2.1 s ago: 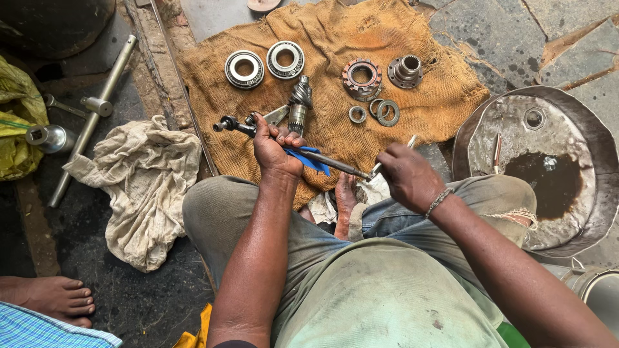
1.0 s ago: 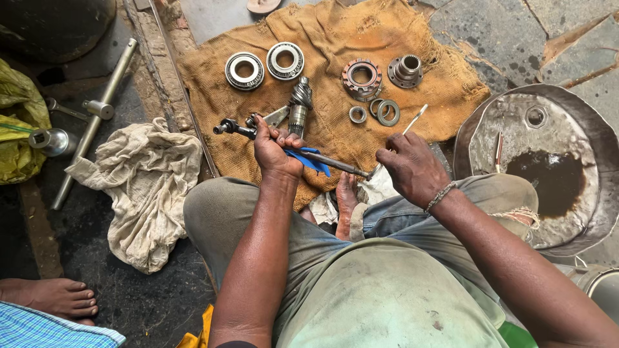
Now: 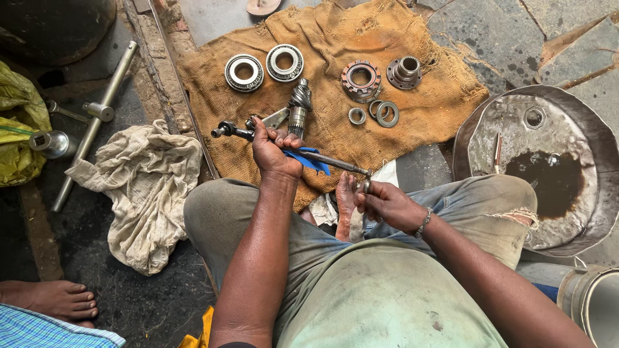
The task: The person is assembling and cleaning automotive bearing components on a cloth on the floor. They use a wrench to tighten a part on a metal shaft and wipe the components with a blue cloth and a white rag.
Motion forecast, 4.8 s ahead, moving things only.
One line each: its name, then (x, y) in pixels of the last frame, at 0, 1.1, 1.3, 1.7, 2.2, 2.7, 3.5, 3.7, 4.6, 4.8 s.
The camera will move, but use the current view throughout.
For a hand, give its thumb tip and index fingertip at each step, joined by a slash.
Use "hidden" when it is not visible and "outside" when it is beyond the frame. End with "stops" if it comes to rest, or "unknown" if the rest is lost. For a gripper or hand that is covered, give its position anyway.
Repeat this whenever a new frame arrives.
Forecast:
silver wrench: (362, 206) (362, 208) (364, 205) (391, 168) (397, 147) (361, 206) (394, 147) (392, 147) (362, 208) (364, 205)
right hand: (360, 194)/(358, 202) (361, 194)/(357, 203) (360, 194)/(359, 202) (379, 174)/(381, 173) (385, 167)/(375, 159) (359, 192)/(356, 201) (383, 166)/(377, 161) (381, 168)/(376, 162) (361, 193)/(358, 206) (364, 191)/(363, 202)

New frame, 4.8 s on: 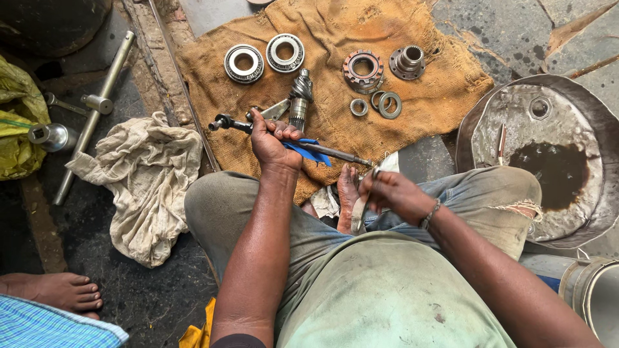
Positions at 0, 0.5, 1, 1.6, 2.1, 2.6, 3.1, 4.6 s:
silver wrench: (366, 196) (399, 140) (385, 167) (363, 201) (395, 140) (365, 194) (369, 187) (378, 176)
right hand: (365, 182)/(364, 193) (384, 155)/(384, 151) (373, 173)/(375, 172) (361, 189)/(361, 199) (380, 158)/(378, 153) (359, 184)/(357, 192) (364, 180)/(362, 188) (366, 180)/(368, 185)

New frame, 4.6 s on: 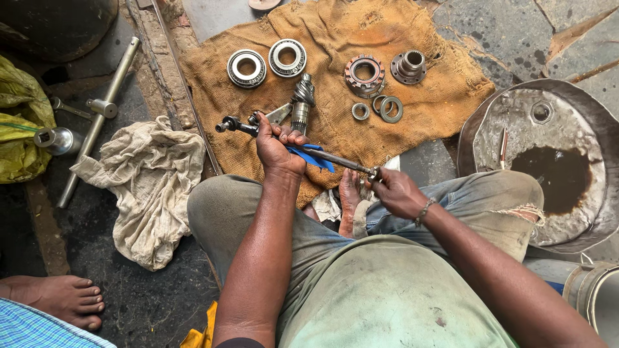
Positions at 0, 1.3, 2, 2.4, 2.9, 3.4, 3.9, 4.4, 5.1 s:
silver wrench: (380, 180) (369, 203) (396, 155) (396, 150) (366, 202) (384, 178) (391, 158) (362, 204) (393, 158)
right hand: (368, 183)/(370, 188) (361, 192)/(364, 205) (384, 166)/(385, 161) (385, 167)/(381, 160) (361, 194)/(362, 204) (377, 182)/(379, 184) (378, 172)/(379, 167) (359, 191)/(357, 201) (382, 167)/(381, 163)

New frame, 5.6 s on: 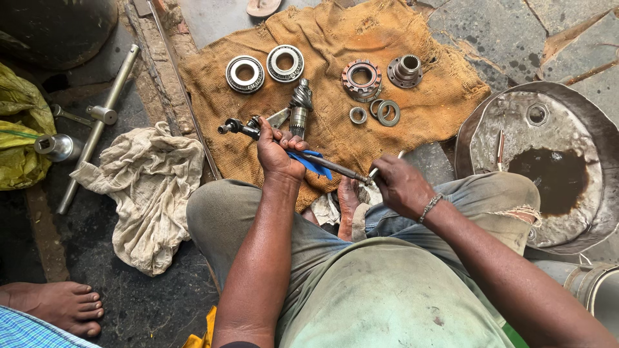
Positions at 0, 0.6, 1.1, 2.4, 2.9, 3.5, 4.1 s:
silver wrench: (386, 167) (360, 209) (392, 162) (363, 207) (362, 210) (395, 154) (367, 201)
right hand: (375, 177)/(377, 174) (357, 199)/(356, 209) (380, 171)/(381, 170) (359, 197)/(356, 205) (355, 205)/(356, 213) (383, 172)/(381, 167) (359, 196)/(358, 204)

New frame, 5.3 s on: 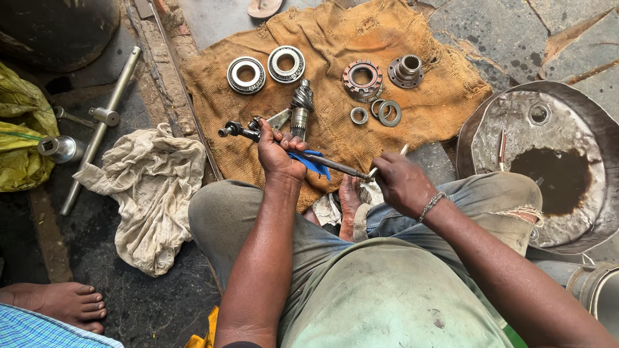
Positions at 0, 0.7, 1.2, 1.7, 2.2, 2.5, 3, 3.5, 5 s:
silver wrench: (388, 162) (365, 204) (395, 152) (383, 176) (363, 208) (393, 166) (392, 158) (359, 210) (359, 209)
right hand: (375, 176)/(378, 173) (362, 193)/(363, 202) (382, 166)/(381, 160) (373, 182)/(378, 183) (359, 199)/(360, 209) (380, 174)/(383, 174) (379, 173)/(378, 167) (356, 199)/(357, 211) (357, 196)/(356, 206)

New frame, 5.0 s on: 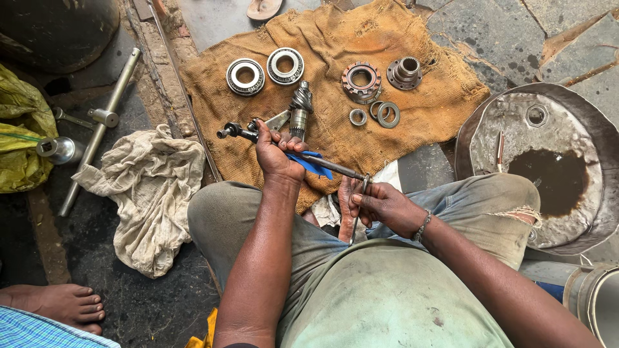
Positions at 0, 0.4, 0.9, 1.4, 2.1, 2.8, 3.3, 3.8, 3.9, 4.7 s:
silver wrench: (358, 211) (363, 205) (392, 154) (380, 178) (362, 212) (391, 155) (394, 152) (392, 156) (389, 162) (364, 208)
right hand: (356, 197)/(355, 207) (357, 196)/(359, 203) (380, 170)/(378, 163) (370, 185)/(373, 185) (356, 201)/(358, 213) (380, 171)/(377, 165) (383, 170)/(376, 163) (381, 171)/(378, 168) (378, 175)/(378, 172) (360, 203)/(360, 211)

